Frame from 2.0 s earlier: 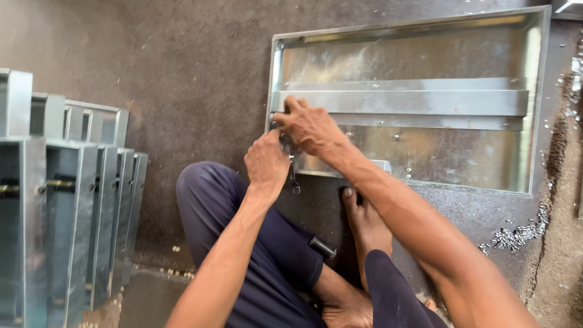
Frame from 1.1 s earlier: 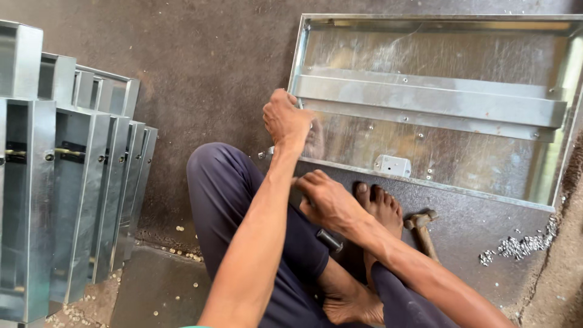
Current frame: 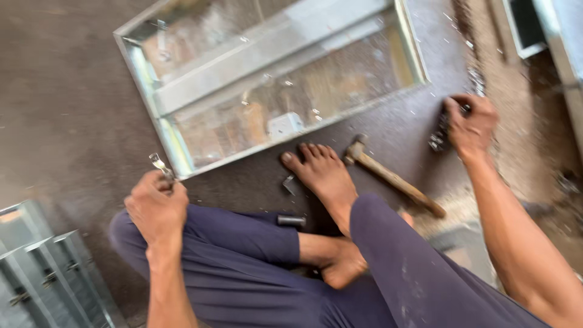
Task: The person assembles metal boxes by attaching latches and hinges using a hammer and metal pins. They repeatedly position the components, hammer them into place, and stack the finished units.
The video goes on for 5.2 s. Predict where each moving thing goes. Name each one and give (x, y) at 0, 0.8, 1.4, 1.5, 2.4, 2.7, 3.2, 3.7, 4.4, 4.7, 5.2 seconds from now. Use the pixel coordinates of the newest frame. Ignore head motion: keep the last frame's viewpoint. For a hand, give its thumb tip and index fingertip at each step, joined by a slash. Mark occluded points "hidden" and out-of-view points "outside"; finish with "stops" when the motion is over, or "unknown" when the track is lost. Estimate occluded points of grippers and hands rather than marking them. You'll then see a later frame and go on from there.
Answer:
galvanized metal box lid: (273, 64) (273, 64) (273, 64) (273, 64) outside outside (260, 71) (256, 76) (242, 54) (239, 56) (246, 67)
wooden-handled ball-peen hammer: (390, 176) (390, 176) (390, 176) (390, 176) (390, 176) (390, 176) (390, 176) (390, 176) (336, 107) (318, 107) (368, 172)
curved metal handle: (162, 168) (300, 184) (302, 197) (295, 194) outside outside hidden hidden hidden hidden hidden
left hand: (181, 182)/(170, 172) (303, 201)/(302, 189) (286, 191)/(281, 184) (263, 166)/(253, 149) outside outside (246, 149)/(251, 142) (252, 159)/(295, 132) (252, 126)/(292, 107) (252, 127)/(291, 108) (255, 137)/(297, 99)
right hand: (300, 169)/(288, 156) (310, 176)/(306, 168) (322, 179)/(315, 168) (325, 171)/(317, 165) outside outside (331, 113)/(317, 101) (343, 159)/(343, 149) (349, 161)/(346, 163) (324, 146)/(328, 149) (392, 208)/(398, 205)

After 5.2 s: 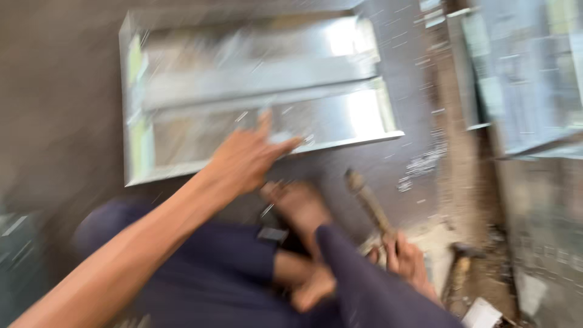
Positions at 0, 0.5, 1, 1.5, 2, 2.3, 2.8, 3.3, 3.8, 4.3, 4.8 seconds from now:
galvanized metal box lid: (255, 91) (277, 51) (279, 7) outside outside (288, 22) (328, 96) (321, 80) (327, 82) (321, 93) (340, 76)
wooden-handled ball-peen hammer: (373, 211) (437, 205) (437, 205) (437, 205) (437, 205) (437, 205) (437, 205) (386, 222) (349, 155) (471, 193) (404, 213)
curved metal handle: hidden (307, 35) outside outside outside hidden hidden hidden hidden hidden hidden
left hand: (261, 163)/(307, 130) (338, 90)/(381, 4) outside outside outside (251, 90)/outside (292, 173)/(322, 144) (283, 158)/(319, 134) (283, 165)/(319, 136) (278, 158)/(320, 137) (270, 152)/(301, 128)
right hand: (380, 239)/(385, 236) (415, 164)/(418, 162) (406, 123)/(405, 120) (272, 14)/(281, 0) (268, 22)/(275, 12) (281, 67)/(282, 55) (343, 158)/(331, 143) (400, 241)/(405, 229) (362, 184)/(364, 190) (357, 176)/(361, 176) (412, 240)/(419, 241)

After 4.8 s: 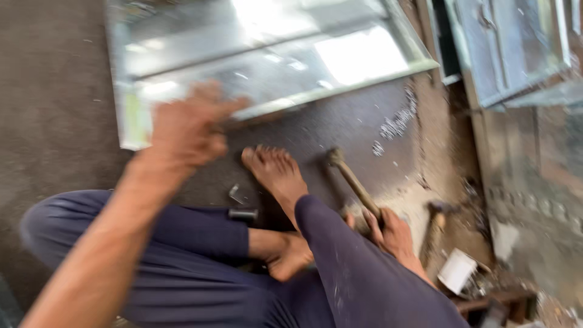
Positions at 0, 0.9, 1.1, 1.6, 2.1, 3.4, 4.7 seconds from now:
galvanized metal box lid: (260, 46) (201, 59) stops
small bent metal bracket: (237, 193) (235, 182) (253, 171) (283, 157) (283, 163) (291, 159) (259, 115)
left hand: (211, 137)/(240, 109) (230, 180)/(230, 169) (246, 173)/(247, 157) (280, 163)/(277, 146) (286, 171)/(278, 152) (291, 169)/(288, 154) (249, 140)/(263, 120)
right hand: (371, 214)/(379, 214) (394, 120)/(395, 122) (354, 145)/(351, 145) (294, 168)/(293, 161) (309, 167)/(311, 151) (295, 161)/(295, 151) (316, 136)/(317, 130)

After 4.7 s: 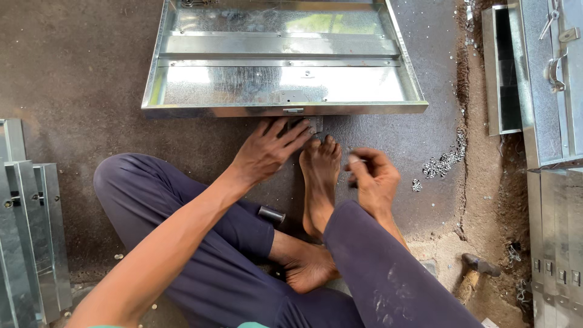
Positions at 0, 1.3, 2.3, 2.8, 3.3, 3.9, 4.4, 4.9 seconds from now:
galvanized metal box lid: (282, 50) (247, 55) (267, 60) (271, 57) (275, 64) (275, 62) (368, 42) outside
wooden-handled ball-peen hammer: (353, 180) (353, 180) (335, 140) (468, 205) (362, 159) (378, 171) (386, 177) (393, 182)
left hand: (291, 147)/(309, 131) (268, 135)/(271, 122) (270, 130)/(275, 122) (270, 131)/(278, 126) (271, 132)/(273, 121) (270, 133)/(272, 124) (346, 149)/(346, 118) (563, 248)/outside
right hand: (357, 156)/(359, 150) (385, 199)/(400, 184) (356, 180)/(361, 187) (358, 181)/(362, 189) (379, 186)/(381, 195) (383, 200)/(384, 207) (397, 191)/(417, 170) outside

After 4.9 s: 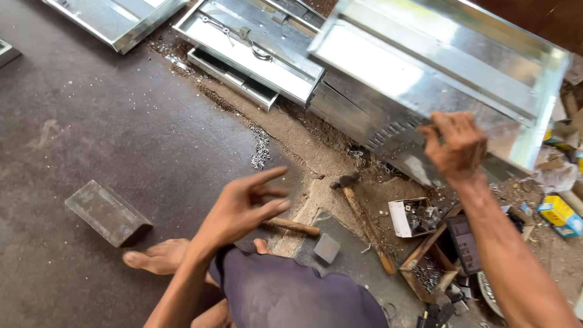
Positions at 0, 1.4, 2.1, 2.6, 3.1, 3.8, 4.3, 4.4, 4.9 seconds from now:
galvanized metal box lid: (437, 73) (454, 82) (356, 50) hidden hidden hidden hidden hidden hidden
galvanized metal box lid: (255, 44) (255, 44) (238, 31) (11, 116) outside outside outside stops
curved metal handle: (261, 53) (261, 53) (261, 53) (261, 53) (261, 53) outside (53, 297) outside (99, 323)
left hand: (285, 205)/(284, 165) (114, 285)/(111, 271) outside/(85, 327) (100, 191)/(87, 172) outside outside (64, 285)/(64, 268) (114, 308)/(116, 294) outside/(76, 317)
right hand: (420, 125)/(431, 121) (366, 89)/(361, 66) (261, 77)/(258, 69) (208, 147)/(202, 145) outside (92, 237)/(91, 241) (230, 167)/(233, 156) (237, 163)/(242, 155) (193, 206)/(192, 203)

